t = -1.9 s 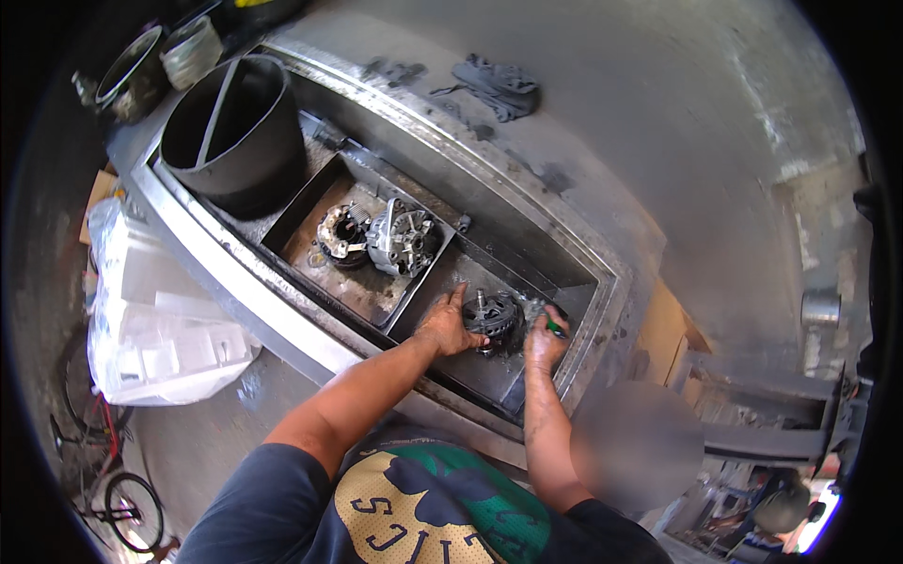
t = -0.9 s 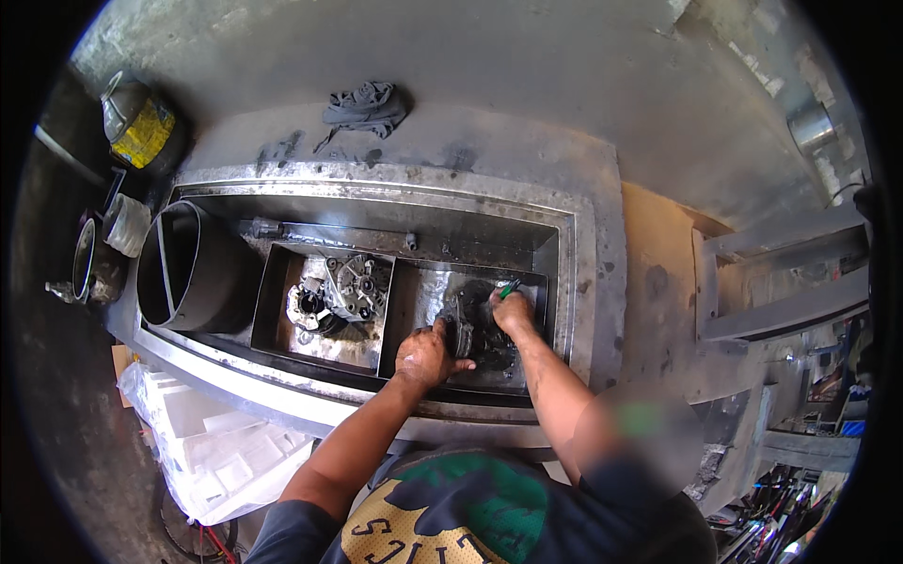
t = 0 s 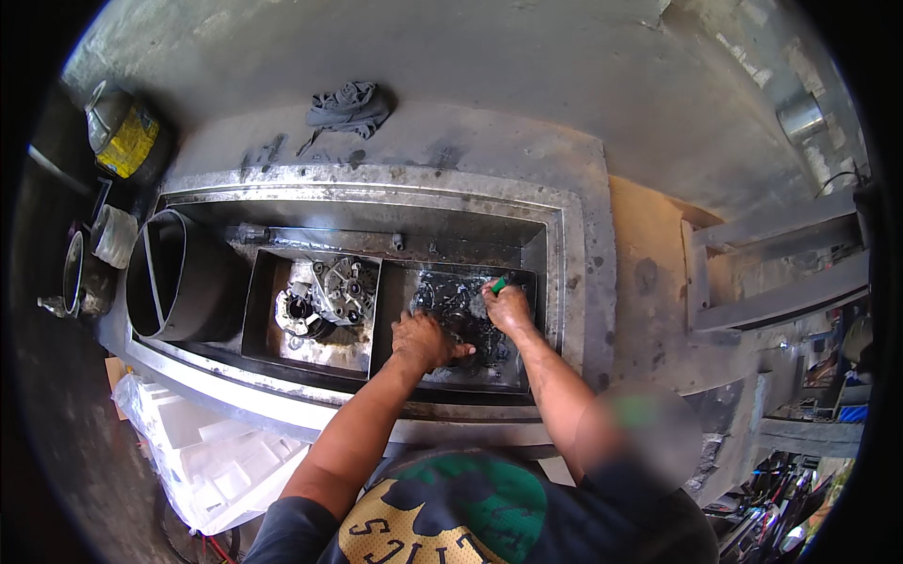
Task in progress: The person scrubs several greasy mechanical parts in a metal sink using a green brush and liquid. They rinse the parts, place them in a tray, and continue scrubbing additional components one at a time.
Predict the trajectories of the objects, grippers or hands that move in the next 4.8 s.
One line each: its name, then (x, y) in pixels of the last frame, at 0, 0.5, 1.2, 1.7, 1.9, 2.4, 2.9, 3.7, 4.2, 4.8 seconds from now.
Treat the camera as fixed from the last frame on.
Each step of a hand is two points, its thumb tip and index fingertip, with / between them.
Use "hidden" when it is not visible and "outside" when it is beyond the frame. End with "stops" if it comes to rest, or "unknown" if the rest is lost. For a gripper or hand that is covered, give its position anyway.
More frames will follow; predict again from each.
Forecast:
green-handled brush: (497, 288) (472, 289) (454, 301) (463, 295) (479, 292) (480, 285) (478, 298) hidden hidden hidden
alternator rotor with shaft and end housing: (451, 327) (443, 328) (442, 329) (443, 331) (442, 332) (446, 330) (444, 331) (433, 337) stops
left hand: (473, 351)/(423, 319) (463, 347)/(419, 319) (469, 351)/(428, 317) (468, 350)/(429, 319) (466, 348)/(426, 318) (469, 345)/(425, 314) (463, 343)/(422, 307) (490, 305)/(471, 297) (477, 282)/(470, 294) (491, 293)/(486, 312)
right hand: (475, 296)/(477, 295) (454, 300)/(456, 297) (449, 303)/(448, 299) (456, 299)/(457, 296) (464, 299)/(467, 297) (459, 296)/(461, 293) (458, 306)/(461, 302) (522, 273)/(484, 270) (539, 289)/(484, 270) (535, 288)/(504, 273)

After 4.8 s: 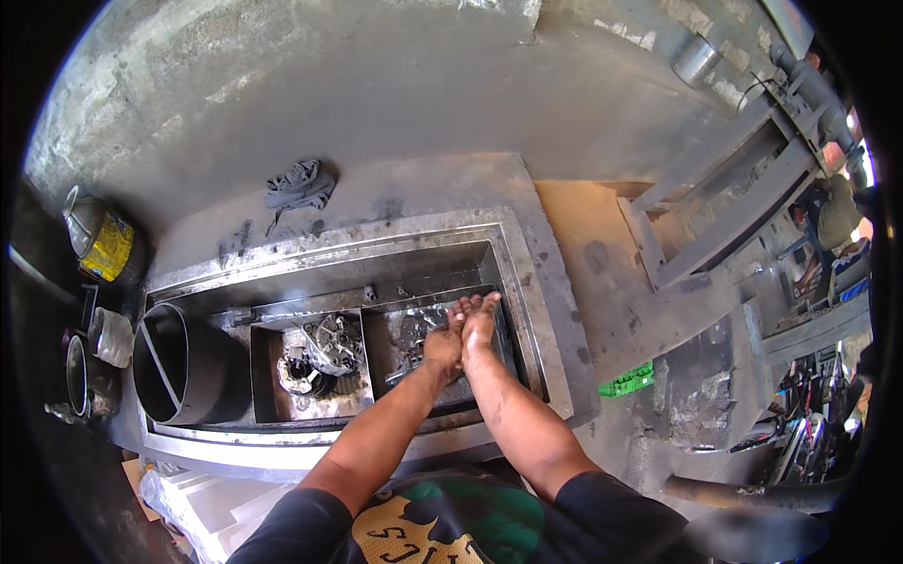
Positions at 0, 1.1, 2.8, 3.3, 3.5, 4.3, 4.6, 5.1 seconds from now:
silver vented alternator housing: (333, 344) (333, 344) (335, 348) (319, 338) (345, 320) (427, 338) (362, 383) (215, 460)
black stator with rectifier: (301, 372) (301, 372) (301, 372) (301, 372) (301, 372) (301, 372) (301, 372) (320, 367)
left hand: (460, 312)/(462, 332) (456, 339)/(458, 330) (327, 322)/(311, 330) (285, 324)/(289, 330) (290, 316)/(297, 318) (386, 354)/(376, 337) (321, 374)/(341, 357) (196, 482)/(200, 461)
right hand: (497, 297)/(468, 293) (424, 315)/(419, 314) (462, 373)/(462, 353) (425, 351)/(431, 328) (403, 301)/(384, 298) (460, 309)/(448, 310) (389, 336)/(366, 325) (347, 357)/(347, 378)

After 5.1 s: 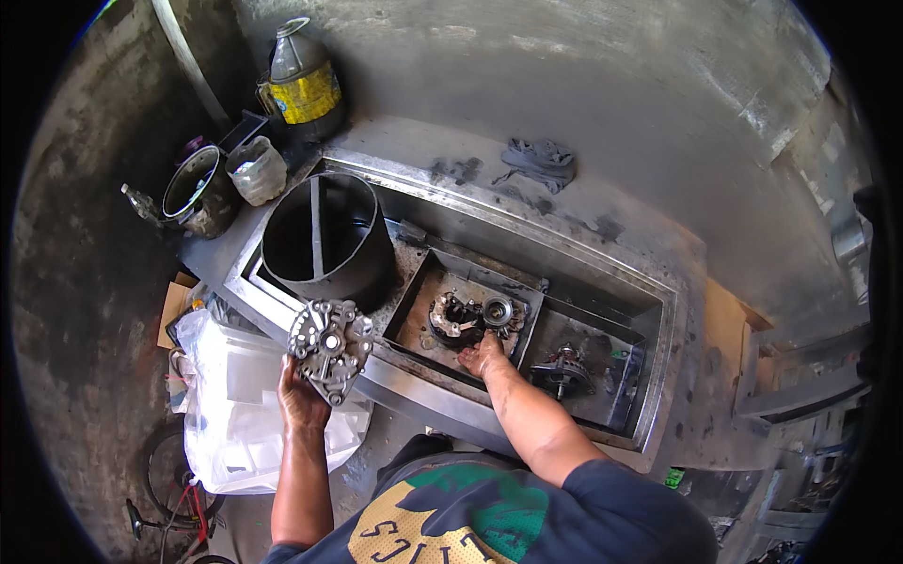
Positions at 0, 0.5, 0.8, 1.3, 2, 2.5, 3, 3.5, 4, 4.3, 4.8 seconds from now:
silver vented alternator housing: (332, 347) (347, 345) (373, 356) (487, 391) (418, 367) (408, 368) (412, 357) (426, 366) (404, 388) (416, 400) (434, 388)
black stator with rectifier: (456, 320) (455, 309) (465, 298) (535, 304) (397, 305) (392, 304) (399, 299) (421, 310) (387, 335) (391, 348) (416, 334)
grooved pulley with fan: (498, 312) (498, 312) (498, 312) (492, 313) (486, 315) (478, 322) (513, 312) (592, 373) (576, 373) (564, 375) (574, 351)
left hand: (287, 354)/(305, 337) (312, 344)/(318, 327) (355, 333)/(345, 303) (483, 329)/(501, 324) (387, 323)/(411, 330) (364, 323)/(390, 328) (376, 307)/(409, 314) (387, 320)/(415, 323) (359, 358)/(388, 356) (366, 370)/(399, 367) (390, 358)/(422, 357)
right hand: (487, 325)/(470, 343) (490, 306)/(470, 307) (506, 293)/(474, 283) (556, 297)/(525, 293) (495, 303)/(502, 311) (479, 325)/(491, 316) (518, 313)/(514, 306) (596, 376)/(585, 365) (585, 377)/(570, 358) (573, 378)/(559, 358) (581, 354)/(567, 354)

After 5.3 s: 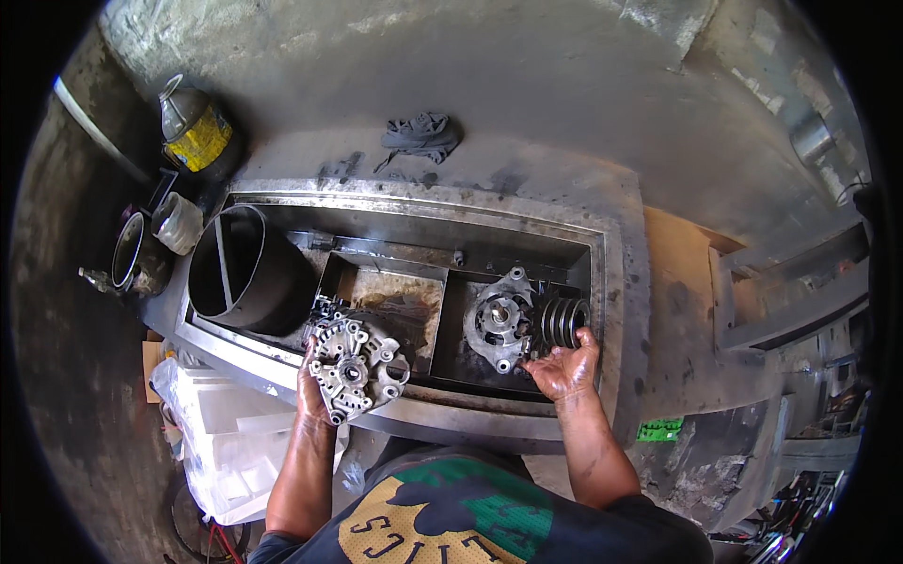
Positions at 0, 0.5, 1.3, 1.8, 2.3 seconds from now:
alternator rotor with shaft and end housing: (502, 319) (508, 323) (522, 328) (518, 324) (536, 330)
silver vented alternator housing: (356, 367) (397, 352) (407, 353) (413, 353) (402, 354)
black stator with rectifier: (330, 316) (365, 301) (376, 303) stops
left hand: (311, 338)/(343, 331) (347, 318)/(385, 314) (359, 318)/(397, 316) (364, 317)/(401, 315) (356, 317)/(390, 314)

